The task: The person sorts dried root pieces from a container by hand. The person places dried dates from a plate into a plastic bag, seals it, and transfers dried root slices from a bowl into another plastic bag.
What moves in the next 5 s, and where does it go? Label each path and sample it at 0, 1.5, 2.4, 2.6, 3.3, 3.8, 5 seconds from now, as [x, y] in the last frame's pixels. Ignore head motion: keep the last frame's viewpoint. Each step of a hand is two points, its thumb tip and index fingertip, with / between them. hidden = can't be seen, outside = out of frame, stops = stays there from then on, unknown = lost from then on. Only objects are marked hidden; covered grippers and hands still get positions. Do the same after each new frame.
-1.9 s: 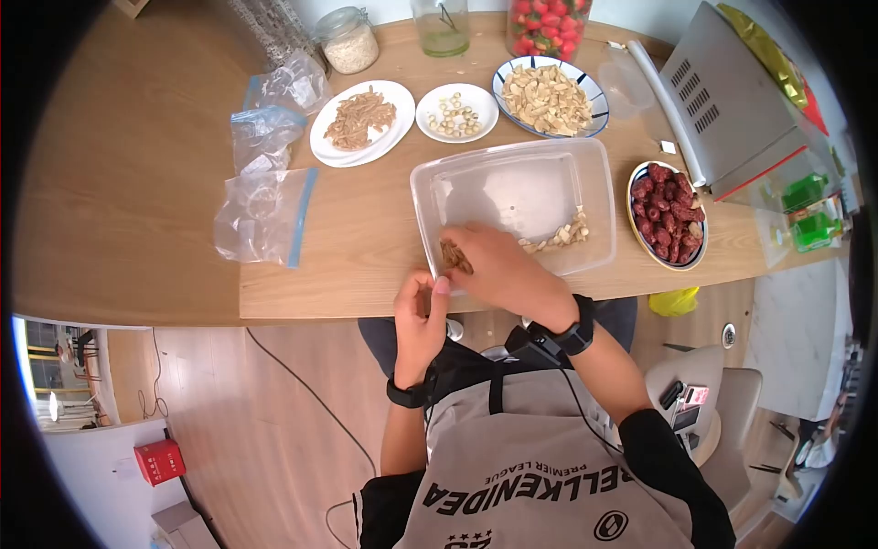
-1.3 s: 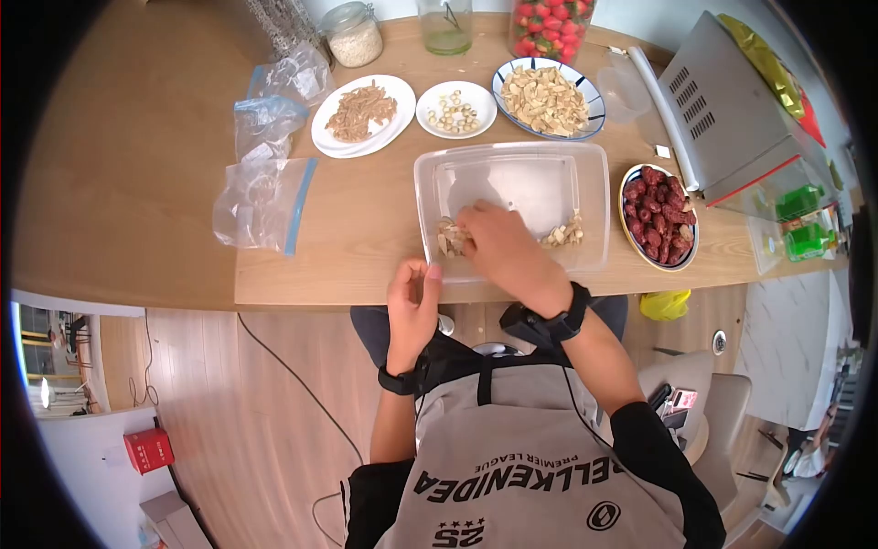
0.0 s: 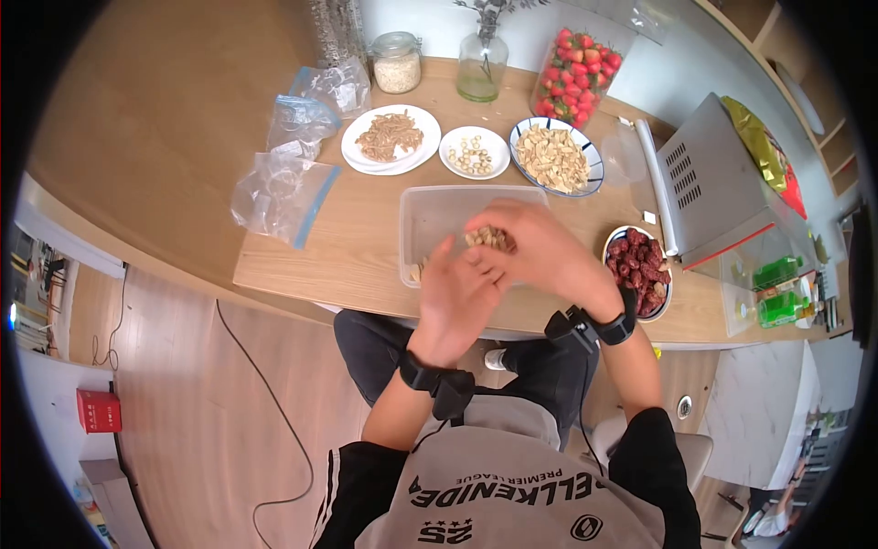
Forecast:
handful of dried root pieces: [487, 240] [474, 256] [492, 265] [489, 268] [495, 269] [494, 274] [492, 279]
left hand: [452, 238]/[492, 233] [478, 223]/[470, 247] [502, 231]/[492, 261] [497, 237]/[489, 258] [486, 237]/[525, 227] [486, 237]/[521, 231] [481, 248]/[520, 229]
right hand: [477, 249]/[474, 228] [532, 485]/[600, 488] [541, 514]/[534, 519] [565, 409]/[564, 415] [496, 280]/[502, 261] [511, 271]/[512, 259] [509, 294]/[512, 274]

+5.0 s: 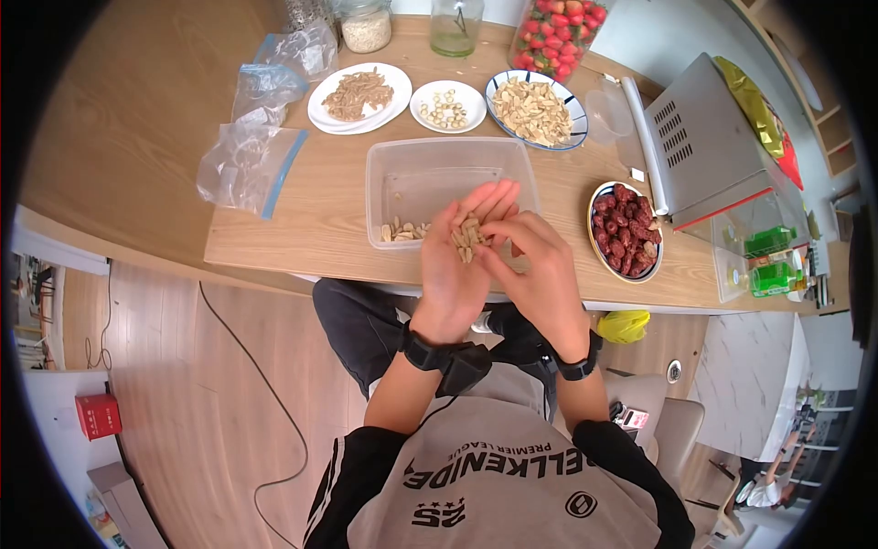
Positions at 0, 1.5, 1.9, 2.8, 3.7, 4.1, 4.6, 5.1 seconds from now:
dried root slice: [481, 240] [711, 182] hidden hidden hidden hidden hidden hidden
left hand: [453, 202]/[496, 181] [446, 199]/[489, 185] [446, 209]/[488, 186] [445, 206]/[491, 187] [455, 213]/[498, 191] [455, 211]/[499, 192] [450, 215]/[494, 197] [459, 219]/[504, 198]
right hand: [485, 251]/[487, 229] [699, 215]/[709, 207] [495, 241]/[501, 219] [613, 263]/[634, 261] [499, 251]/[505, 234] [644, 288]/[646, 290] [520, 236]/[525, 215] [492, 253]/[497, 237]

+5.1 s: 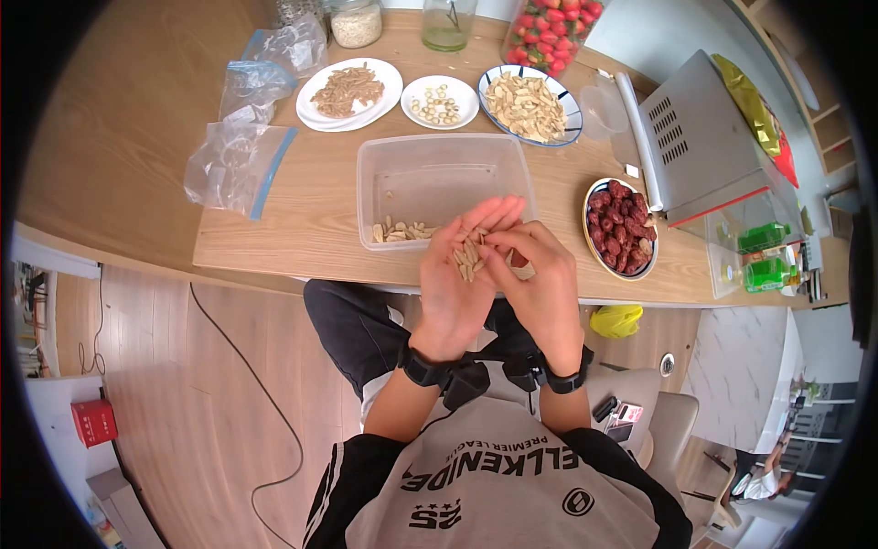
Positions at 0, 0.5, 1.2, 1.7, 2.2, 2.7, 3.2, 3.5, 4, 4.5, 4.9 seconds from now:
handful of dried root pieces: [468, 253] [467, 255] [420, 233] [428, 231] [452, 236] stops
left hand: [454, 219]/[499, 197] [448, 214]/[494, 194] [395, 194]/[413, 196] [404, 197]/[421, 200] [434, 204]/[475, 178] [439, 209]/[479, 183] [434, 204]/[476, 181] [426, 206]/[480, 181] [432, 208]/[489, 182] [429, 208]/[486, 185] [427, 209]/[483, 186]
right hand: [488, 254]/[494, 237] [694, 349]/[699, 323] [546, 191]/[542, 184] [513, 235]/[512, 221] [460, 275]/[458, 254] [466, 257]/[466, 241] [697, 313]/[714, 315] [549, 192]/[556, 173] [465, 252]/[461, 234] [469, 261]/[467, 245] [471, 260]/[470, 245]

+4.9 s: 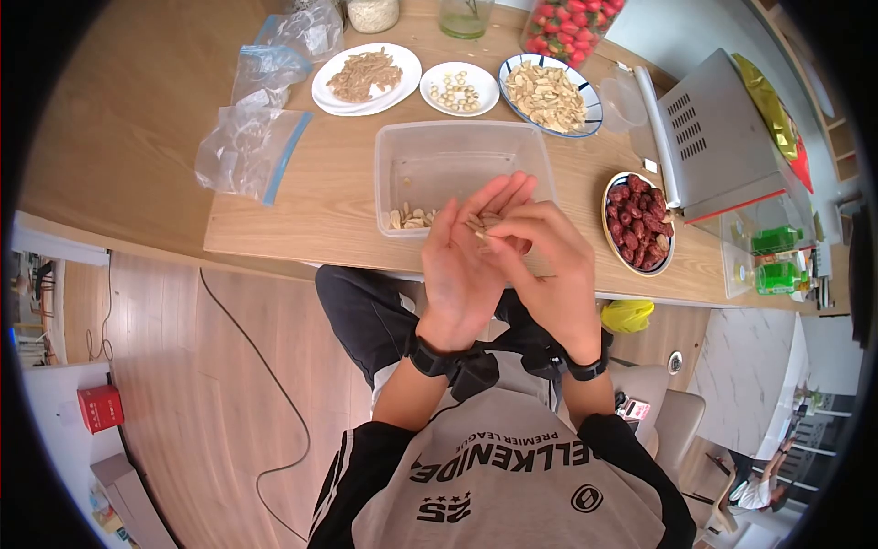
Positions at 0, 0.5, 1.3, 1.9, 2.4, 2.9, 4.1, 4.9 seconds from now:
handful of dried root pieces: [479, 225] [488, 232] [486, 232] [457, 233] [422, 241] [411, 239] hidden hidden
dried root slice: [481, 235] [755, 239] hidden hidden hidden hidden hidden hidden
left hand: [449, 196]/[507, 174] [451, 195]/[510, 174] [462, 200]/[512, 177] [430, 200]/[479, 173] [383, 212]/[429, 181] [376, 212]/[422, 175] [334, 40]/[346, 39] [352, 33]/[344, 35]
right hand: [494, 249]/[494, 234] [745, 254]/[756, 243] [505, 236]/[508, 220] [604, 236]/[636, 232] [476, 164]/[482, 148] [470, 240]/[476, 225] [560, 229]/[562, 229] [556, 229]/[560, 227]

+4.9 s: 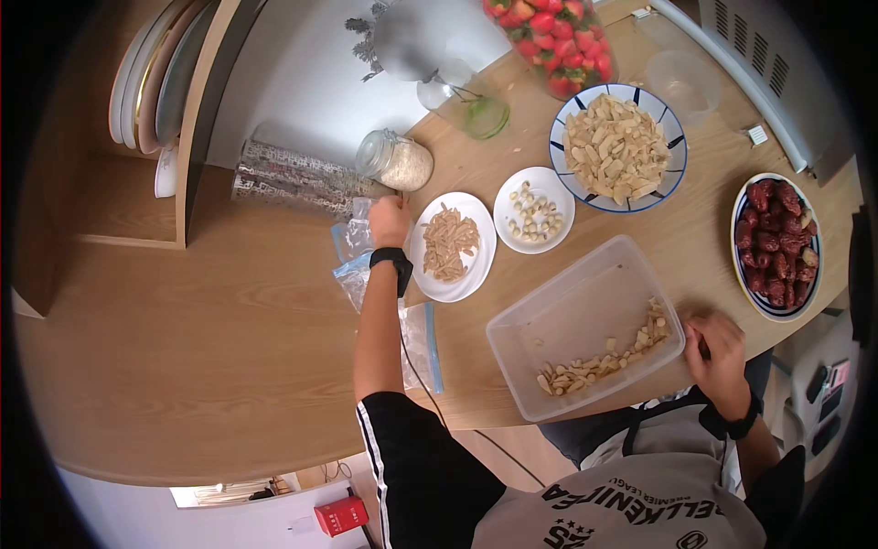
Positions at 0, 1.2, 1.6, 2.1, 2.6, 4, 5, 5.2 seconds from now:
handful of dried root pieces: hidden hidden [569, 464] [566, 458] [523, 479] [529, 480] [515, 480] [516, 477]
thin dried root piece: hidden hidden hidden [569, 465] [442, 481] hidden hidden hidden
left hand: [405, 200]/[401, 204] [413, 309]/[425, 318] [539, 441]/[558, 436] [541, 438]/[565, 426] [494, 464]/[507, 457] [503, 461]/[519, 452] [492, 461]/[511, 441] [495, 458]/[507, 452]
right hand: [690, 328]/[693, 328] [696, 345]/[699, 340] [587, 491]/[583, 487] [580, 475]/[582, 466] [471, 490]/[458, 492] [542, 480]/[527, 475] [530, 489]/[521, 475] [529, 488]/[520, 477]

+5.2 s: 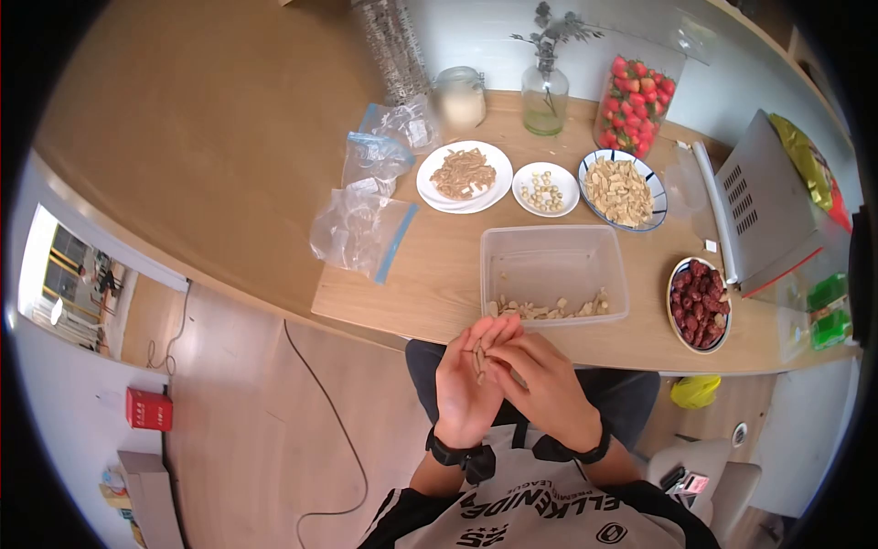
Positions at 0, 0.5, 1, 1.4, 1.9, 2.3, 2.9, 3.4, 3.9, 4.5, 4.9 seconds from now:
left hand: [465, 331]/[489, 321] [410, 172]/[408, 194] [418, 113]/[419, 129] [418, 105]/[419, 119] [432, 109]/[443, 119] [462, 118]/[454, 123] [435, 138]/[436, 135] [444, 135]/[444, 133] [452, 138]/[452, 135] [450, 138]/[445, 133] [398, 174]/[398, 170]
right hand: [493, 371]/[494, 350] [644, 318]/[645, 316] [625, 324]/[630, 318] stops

